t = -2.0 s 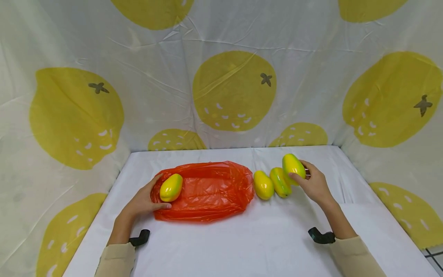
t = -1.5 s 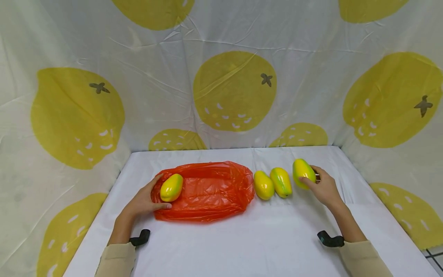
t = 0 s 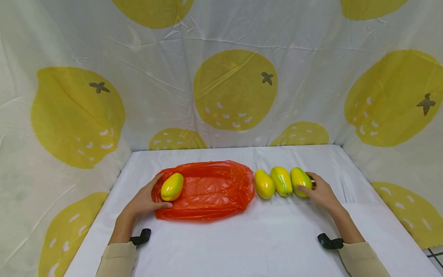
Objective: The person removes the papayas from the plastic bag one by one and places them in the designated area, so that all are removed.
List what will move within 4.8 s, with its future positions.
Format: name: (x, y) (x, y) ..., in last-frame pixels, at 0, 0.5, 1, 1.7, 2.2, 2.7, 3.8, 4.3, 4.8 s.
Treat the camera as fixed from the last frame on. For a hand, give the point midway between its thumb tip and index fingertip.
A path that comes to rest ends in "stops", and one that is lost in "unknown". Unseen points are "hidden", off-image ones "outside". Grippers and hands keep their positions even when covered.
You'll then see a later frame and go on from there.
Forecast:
right hand: (297, 180) (298, 178) (302, 175) (299, 167) (287, 163) (272, 160) (239, 162) (225, 166) (210, 171)

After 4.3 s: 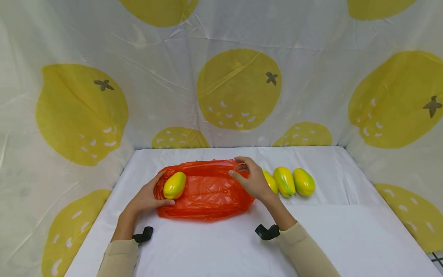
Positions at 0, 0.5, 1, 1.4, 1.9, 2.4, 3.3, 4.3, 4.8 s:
right hand: (228, 165) (213, 171) (201, 174) (196, 177) (191, 179) (184, 182) (176, 185) (171, 185) (170, 186)

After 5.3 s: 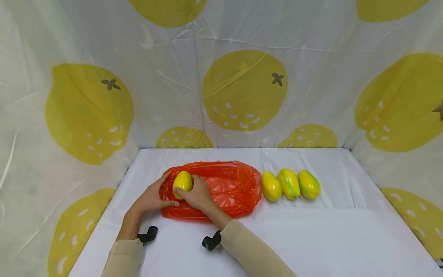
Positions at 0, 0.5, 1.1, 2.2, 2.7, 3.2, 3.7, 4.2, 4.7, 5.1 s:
yellow papaya: (183, 185) (186, 183) (194, 181) (213, 175) (227, 170) (244, 167) (267, 165) (288, 165) (309, 167) (321, 168)
right hand: (177, 184) (181, 182) (189, 180) (208, 174) (223, 168) (241, 166) (264, 164) (286, 163) (308, 164) (320, 165)

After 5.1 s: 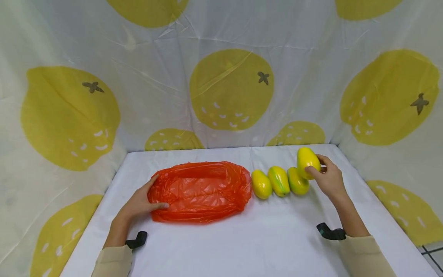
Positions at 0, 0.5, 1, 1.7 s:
yellow papaya: (309, 164) (319, 167) (317, 172) (317, 178)
right hand: (308, 161) (318, 163) (317, 168) (316, 174)

